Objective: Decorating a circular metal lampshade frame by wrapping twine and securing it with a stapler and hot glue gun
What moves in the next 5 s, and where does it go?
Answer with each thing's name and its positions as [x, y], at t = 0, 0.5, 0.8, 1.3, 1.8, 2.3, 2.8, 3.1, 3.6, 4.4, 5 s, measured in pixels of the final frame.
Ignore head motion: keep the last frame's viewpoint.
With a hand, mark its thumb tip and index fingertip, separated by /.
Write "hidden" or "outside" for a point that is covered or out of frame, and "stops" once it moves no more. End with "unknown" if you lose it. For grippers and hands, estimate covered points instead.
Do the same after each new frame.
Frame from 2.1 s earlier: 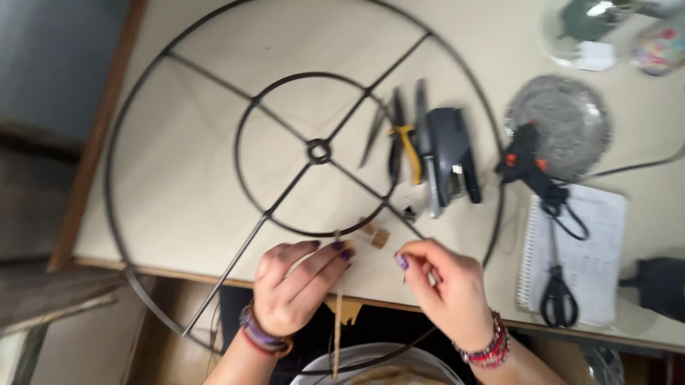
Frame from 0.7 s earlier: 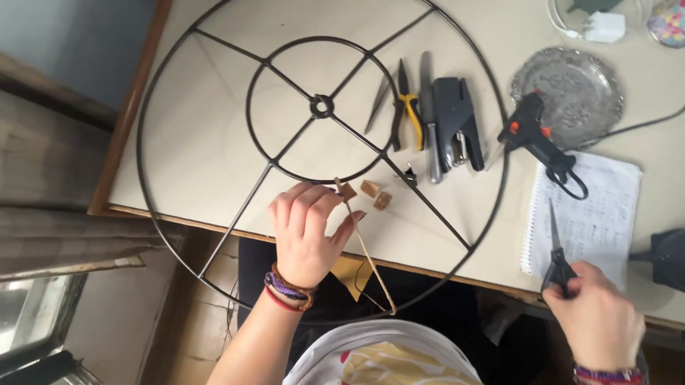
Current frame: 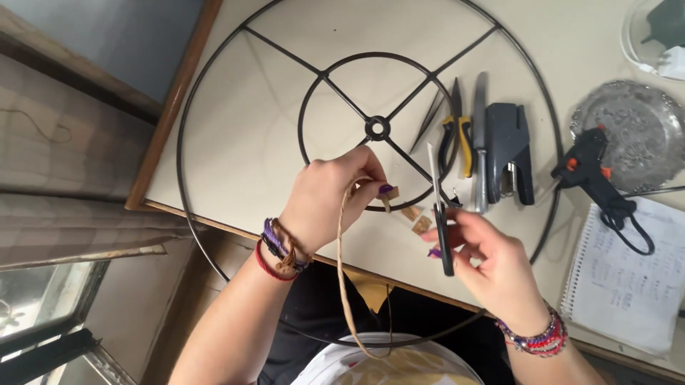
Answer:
tan paper twine: [340, 267] [343, 253] [339, 256] [337, 257] [341, 263] [342, 260] [340, 259] [340, 261] [340, 263] [342, 287] [357, 288]
black-handled scissors: [440, 214] [403, 160] [382, 159] [430, 186] [422, 229] [417, 222] [416, 220] [416, 219] [418, 220] [421, 258] [392, 225]
left hand: [376, 186]/[376, 182] [354, 180]/[368, 173] [355, 180]/[362, 173] [361, 182]/[359, 184] [360, 182]/[358, 177] [360, 182]/[354, 176] [358, 179]/[355, 177] [361, 181]/[355, 176] [360, 182]/[356, 179] [352, 238]/[379, 200] [390, 234]/[388, 216]
right hand: [449, 252]/[440, 216] [414, 199]/[422, 164] [412, 192]/[403, 157] [435, 238]/[440, 193] [429, 278]/[439, 256] [423, 269]/[446, 247] [419, 268]/[434, 245] [418, 269]/[433, 246] [420, 265]/[433, 246] [443, 287]/[440, 258] [406, 250]/[406, 231]

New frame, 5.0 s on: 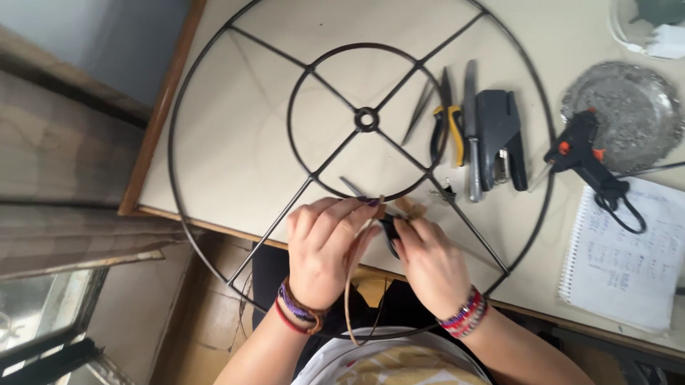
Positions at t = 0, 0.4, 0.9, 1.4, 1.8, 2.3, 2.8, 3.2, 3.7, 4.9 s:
tan paper twine: [348, 280] [378, 270] [365, 256] [356, 259] [351, 252] [368, 249] [370, 247] [369, 246] [365, 246] [362, 243]
black and orange hot glue gun: [581, 151] [581, 151] [584, 144] [649, 154] [526, 213] [484, 186] [476, 174] [476, 172] [468, 170] [462, 187]
left hand: [377, 224]/[375, 206] [404, 213]/[404, 206] [392, 218]/[383, 213] [385, 194]/[378, 190] [365, 171]/[378, 170] [370, 164]/[381, 150] [366, 162]/[382, 150] stops
right hand: [398, 241]/[398, 222] [547, 219]/[553, 187] [595, 174]/[615, 148] [621, 178]/[639, 172] [522, 243]/[521, 200] [487, 208]/[485, 192] [478, 197]/[476, 200] [478, 193]/[482, 179] [466, 192]/[467, 173] [461, 205]/[459, 199]

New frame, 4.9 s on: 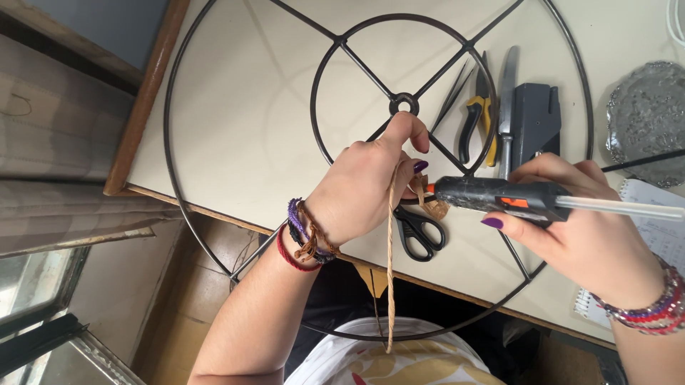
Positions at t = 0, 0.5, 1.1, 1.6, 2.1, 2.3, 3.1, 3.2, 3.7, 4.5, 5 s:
tan paper twine: [390, 255] [389, 253] [390, 254] [390, 254] [390, 253] [389, 252] [387, 253] [387, 253] [381, 285] [409, 282] [416, 278]
black and orange hot glue gun: [503, 199] [505, 200] [501, 200] [505, 202] [511, 201] [502, 192] [510, 190] [502, 193] [617, 219] [647, 169] [647, 169]
left hand: [400, 165]/[420, 150] [399, 165]/[420, 153] [398, 165]/[420, 152] [398, 165]/[420, 154] [398, 165]/[421, 152] [406, 165]/[420, 152] [405, 165]/[419, 151] [407, 163]/[419, 151] [417, 210]/[418, 192] [410, 269]/[420, 257] [433, 233]/[429, 218]
right hand: [500, 218]/[496, 211] [503, 221]/[495, 211] [492, 221]/[495, 206] [495, 222]/[505, 208] [503, 222]/[511, 208] [494, 215]/[507, 199] [501, 209]/[511, 199] [491, 214]/[504, 196] [587, 228]/[621, 217] [430, 261]/[405, 250] [406, 247]/[397, 259]

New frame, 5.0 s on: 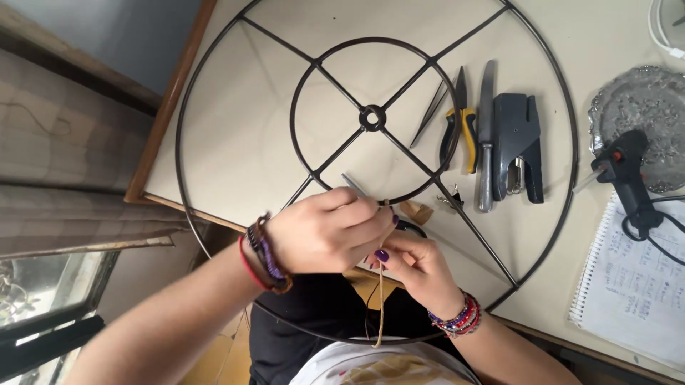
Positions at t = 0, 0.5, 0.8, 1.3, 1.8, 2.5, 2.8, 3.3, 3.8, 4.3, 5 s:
black circular metal lampshade frame: [372, 118] [372, 118] [372, 118] [372, 118] [372, 118] [372, 118] [372, 118] [372, 118] [372, 118] [394, 106] [392, 108]
tan paper twine: [381, 280] [390, 279] [385, 274] [388, 274] [390, 272] [388, 275] [387, 276] [379, 280] [382, 274] [370, 265] [306, 245]
left hand: [385, 233]/[386, 220] [390, 244]/[406, 224] [340, 227]/[355, 226] [392, 228]/[399, 225] [391, 226]/[391, 214] [376, 203]/[391, 214] [386, 204]/[399, 227] [393, 211]/[375, 234] [386, 220]/[388, 241] [375, 215]/[396, 225] [285, 267]/[306, 267]
right hand: [378, 252]/[372, 264] [385, 257]/[379, 268] [381, 256]/[377, 272] [384, 256]/[377, 266] [386, 251]/[380, 262] [382, 249]/[382, 266] [385, 240]/[386, 256] [396, 241]/[393, 257] [449, 212]/[456, 187] [473, 197]/[481, 167] [378, 201]/[351, 173]

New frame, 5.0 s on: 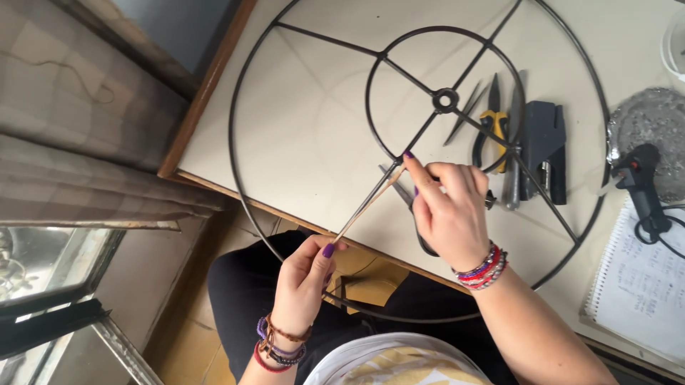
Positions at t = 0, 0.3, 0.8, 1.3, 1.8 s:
black circular metal lampshade frame: [445, 101] [443, 98] [425, 96] [421, 92] [413, 89]
tan paper twine: [348, 228] [343, 233] [375, 246] [377, 224] [370, 223]
left hand: [328, 247]/[346, 249] [324, 248]/[340, 258] [372, 280]/[386, 274] [376, 233]/[393, 234] [370, 229]/[387, 245]
right hand: [425, 188]/[406, 157] [410, 177]/[407, 158] [418, 173]/[423, 178] [414, 161]/[416, 174] [411, 160]/[417, 167]

